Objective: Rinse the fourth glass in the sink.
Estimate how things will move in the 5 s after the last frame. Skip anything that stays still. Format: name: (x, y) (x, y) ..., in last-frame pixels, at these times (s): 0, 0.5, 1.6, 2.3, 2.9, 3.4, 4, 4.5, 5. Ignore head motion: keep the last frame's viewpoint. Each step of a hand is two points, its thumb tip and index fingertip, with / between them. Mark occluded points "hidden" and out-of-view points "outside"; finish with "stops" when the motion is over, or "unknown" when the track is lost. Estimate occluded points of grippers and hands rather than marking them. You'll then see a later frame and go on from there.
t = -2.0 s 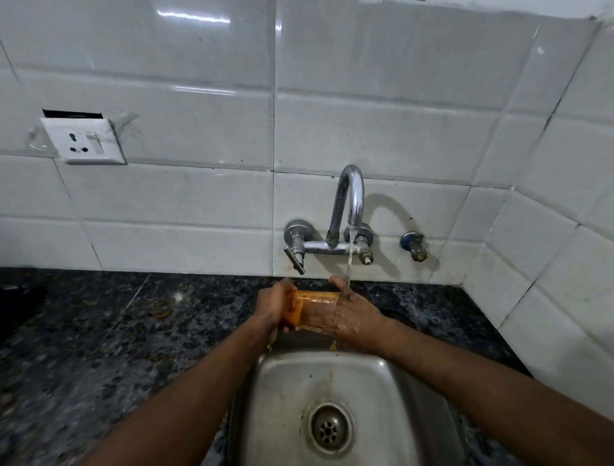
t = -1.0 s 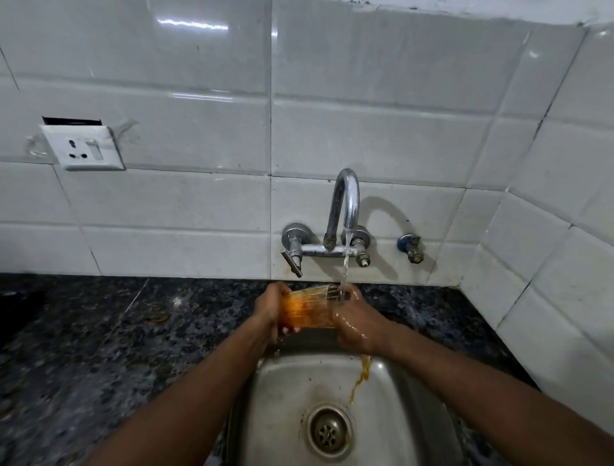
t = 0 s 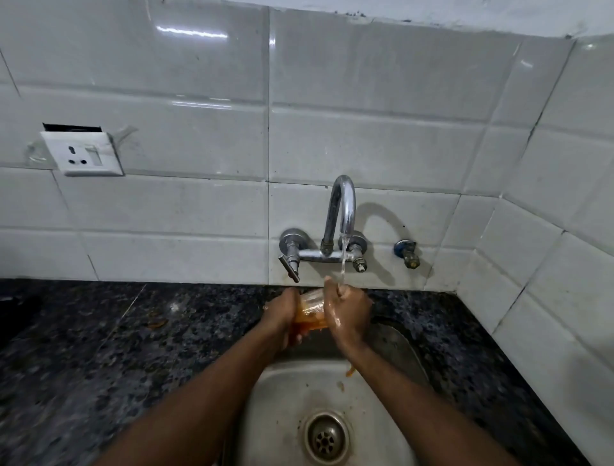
clear ribbed drinking glass: (312, 310) (310, 309) (311, 303) (311, 295) (308, 299) (309, 304) (314, 304) (306, 303) (314, 299)
left hand: (294, 295)/(306, 314) (291, 286)/(300, 299) (293, 279)/(296, 289) (287, 267)/(294, 279) (281, 278)/(290, 293) (284, 281)/(293, 295) (283, 291)/(298, 305) (282, 289)/(296, 301) (284, 296)/(302, 308)
right hand: (328, 277)/(324, 303) (331, 277)/(324, 298) (335, 272)/(323, 289) (333, 262)/(323, 285) (324, 330)/(300, 310) (334, 340)/(309, 324) (317, 332)/(307, 322) (317, 266)/(321, 289) (303, 319)/(302, 311)

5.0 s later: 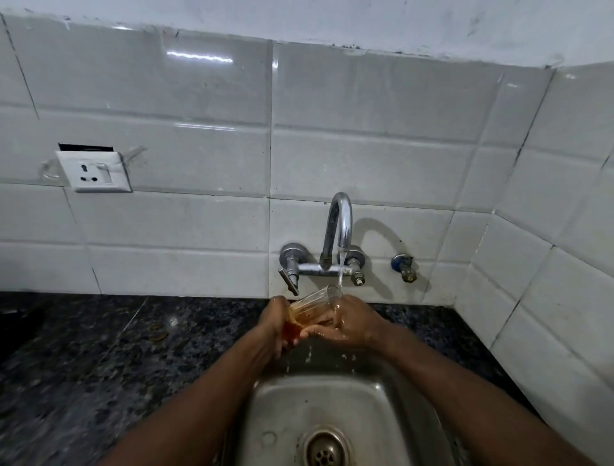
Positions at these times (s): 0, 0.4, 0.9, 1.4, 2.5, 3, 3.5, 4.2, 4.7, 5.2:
clear ribbed drinking glass: (313, 311) (313, 316) (312, 317) (308, 311) (317, 324) (327, 311) (331, 315) (336, 328) (333, 315) (341, 301)
left hand: (284, 309)/(301, 320) (285, 294)/(296, 306) (286, 294)/(295, 306) (277, 289)/(292, 306) (296, 288)/(298, 308) (328, 280)/(321, 285) (330, 283)/(328, 290) (333, 287)/(329, 301) (331, 267)/(333, 290) (321, 298)/(333, 303)
right hand: (302, 331)/(302, 323) (337, 332)/(312, 322) (330, 339)/(310, 331) (309, 317)/(301, 311) (333, 294)/(336, 325) (318, 343)/(320, 308) (321, 344)/(325, 304) (320, 349)/(324, 313) (319, 338)/(335, 288) (338, 270)/(359, 275)

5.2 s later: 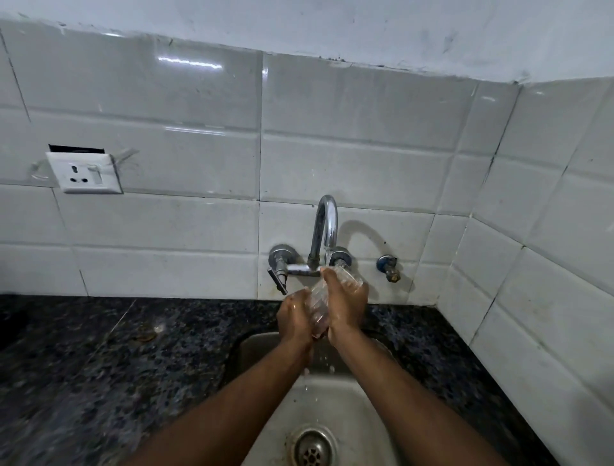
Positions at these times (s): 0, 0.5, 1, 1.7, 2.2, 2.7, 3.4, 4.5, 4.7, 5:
clear ribbed drinking glass: (327, 299) (309, 302) (311, 304) (313, 307) (316, 305) (320, 300) (324, 294) (302, 305) stops
left hand: (308, 295)/(319, 301) (299, 269)/(301, 276) (306, 276)/(306, 276) (310, 278)/(309, 279) (313, 268)/(311, 282) (290, 250)/(309, 276) (304, 291)/(323, 303) (281, 282)/(286, 297) (281, 294)/(287, 304) (275, 287)/(282, 298)
right hand: (324, 268)/(344, 273) (316, 321)/(307, 282) (314, 333)/(305, 288) (310, 333)/(306, 291) (305, 323)/(314, 280) (300, 323)/(317, 265) (308, 284)/(337, 290) (303, 281)/(300, 291) (317, 336)/(290, 316) (319, 331)/(287, 308)

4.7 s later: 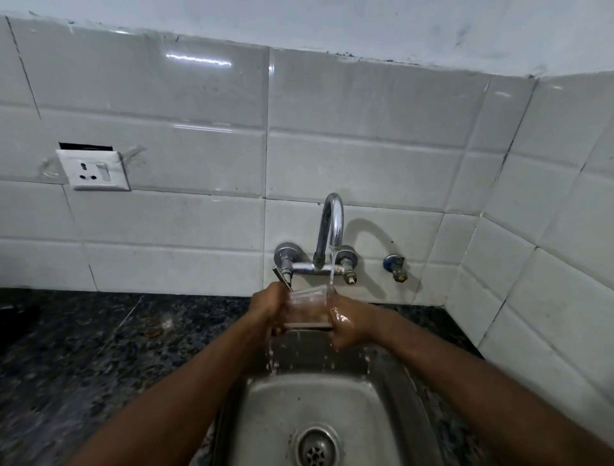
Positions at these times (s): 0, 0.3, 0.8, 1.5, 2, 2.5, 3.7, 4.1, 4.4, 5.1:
clear ribbed drinking glass: (307, 308) (306, 304) (305, 306) (309, 308) (308, 308) (305, 311) (316, 313) (329, 335) (323, 318) (325, 313)
left hand: (285, 292)/(292, 303) (280, 285)/(287, 296) (277, 286)/(287, 298) (280, 283)/(289, 299) (279, 285)/(290, 296) (278, 290)/(288, 302) (308, 296)/(323, 311) (340, 284)/(332, 277) (304, 275)/(305, 288) (285, 286)/(286, 298)
right hand: (322, 335)/(295, 314) (324, 331)/(292, 307) (320, 319)/(296, 304) (328, 343)/(299, 332) (320, 323)/(295, 311) (313, 321)/(301, 311) (325, 282)/(325, 305) (339, 309)/(310, 332) (331, 297)/(317, 309) (305, 305)/(321, 279)

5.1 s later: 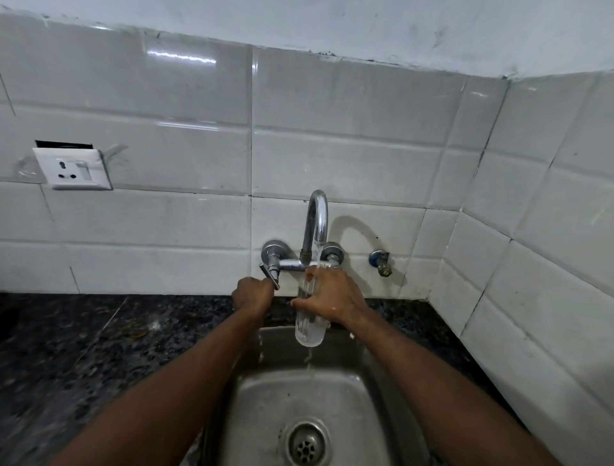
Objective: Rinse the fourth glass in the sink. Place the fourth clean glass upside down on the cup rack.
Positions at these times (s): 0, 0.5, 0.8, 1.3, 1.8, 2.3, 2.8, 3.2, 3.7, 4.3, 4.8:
clear ribbed drinking glass: (312, 307) (315, 307) (315, 304) (314, 301) (304, 301) (299, 327) (291, 326) (245, 310) (99, 303) outside outside
left hand: (272, 283)/(273, 294) (265, 275)/(266, 278) (261, 271)/(259, 268) (274, 267)/(271, 272) (284, 288)/(292, 304) (307, 279)/(294, 286) (268, 278)/(273, 289) (224, 305)/(218, 318) (42, 355)/(21, 365) outside outside
right hand: (292, 300)/(307, 275) (294, 296)/(309, 271) (294, 298)/(306, 267) (296, 291)/(310, 264) (296, 300)/(316, 278) (285, 334)/(294, 308) (275, 344)/(293, 309) (227, 331)/(247, 294) (75, 330)/(104, 290) outside outside

